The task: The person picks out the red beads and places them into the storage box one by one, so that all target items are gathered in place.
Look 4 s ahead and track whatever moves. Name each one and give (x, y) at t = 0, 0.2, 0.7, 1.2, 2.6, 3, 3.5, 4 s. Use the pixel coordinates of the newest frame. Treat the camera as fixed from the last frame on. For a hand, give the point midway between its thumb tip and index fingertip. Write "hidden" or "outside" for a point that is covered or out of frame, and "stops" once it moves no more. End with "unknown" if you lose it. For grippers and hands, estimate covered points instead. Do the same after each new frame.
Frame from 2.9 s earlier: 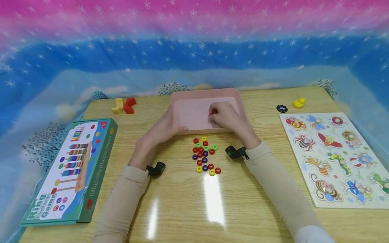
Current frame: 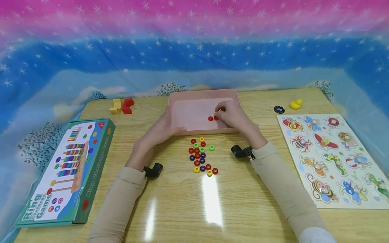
red bead: (215, 171) (215, 171) (215, 171) (215, 169) (222, 119) stops
right hand: (216, 114) (213, 119) (213, 167) (216, 173) (221, 115) (219, 120) (207, 164) (207, 166)

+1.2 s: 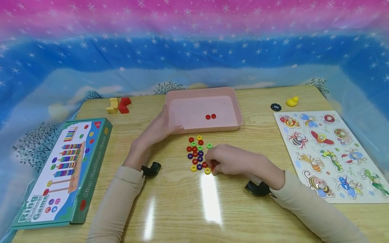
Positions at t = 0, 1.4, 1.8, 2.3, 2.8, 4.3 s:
red bead: (213, 167) (219, 117) stops
red bead: (205, 165) (205, 165) (205, 165) (205, 165) (205, 162) (217, 111)
right hand: (213, 171) (218, 113) (216, 118) (205, 162) (205, 164) (214, 107)

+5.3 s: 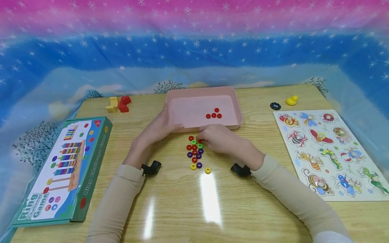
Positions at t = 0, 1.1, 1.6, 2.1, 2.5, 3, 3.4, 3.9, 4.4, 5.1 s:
red bead: (201, 141) (207, 108) (210, 109) stops
red bead: (191, 138) (191, 138) (191, 138) (191, 138) (191, 138) hidden hidden hidden (214, 116) (213, 118)
right hand: (200, 142) (207, 109) (209, 109) (206, 109) (197, 133) (193, 141) (194, 141) (195, 136) (214, 116) (214, 113)

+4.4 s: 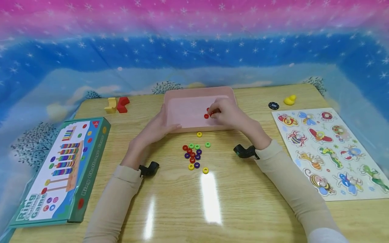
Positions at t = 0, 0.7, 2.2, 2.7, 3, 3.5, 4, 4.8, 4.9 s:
red bead: (185, 148) (185, 148) (183, 146) (202, 119) (216, 117) stops
right hand: (211, 116) (212, 113) (185, 149) (203, 121) (216, 117) (215, 114) (201, 132) (190, 151) (191, 151)

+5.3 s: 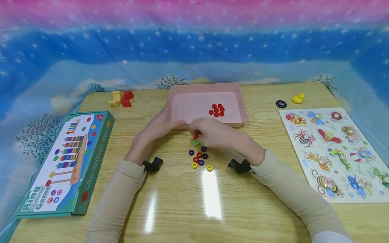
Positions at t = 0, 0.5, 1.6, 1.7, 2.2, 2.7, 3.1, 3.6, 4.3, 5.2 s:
red bead: (196, 137) (207, 104) (209, 106) stops
red bead: (199, 155) (199, 155) (199, 155) (199, 155) (197, 154) (197, 140) (206, 115) (210, 115) stops
right hand: (197, 139) (210, 105) (205, 124) (203, 133) (199, 155) (197, 144) (206, 116) (211, 115) (211, 111) (194, 162)

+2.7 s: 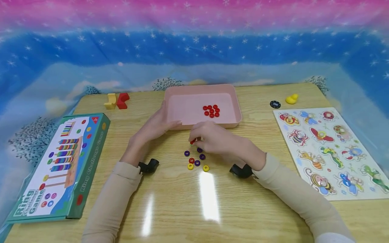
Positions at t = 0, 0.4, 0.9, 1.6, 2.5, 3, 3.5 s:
red bead: (193, 141) (202, 116) (205, 116) stops
red bead: (191, 161) (191, 161) (191, 161) (191, 161) (190, 159) (197, 135) (222, 114)
right hand: (193, 145) (202, 117) (206, 116) (206, 112) (190, 163) (199, 139) (223, 113)

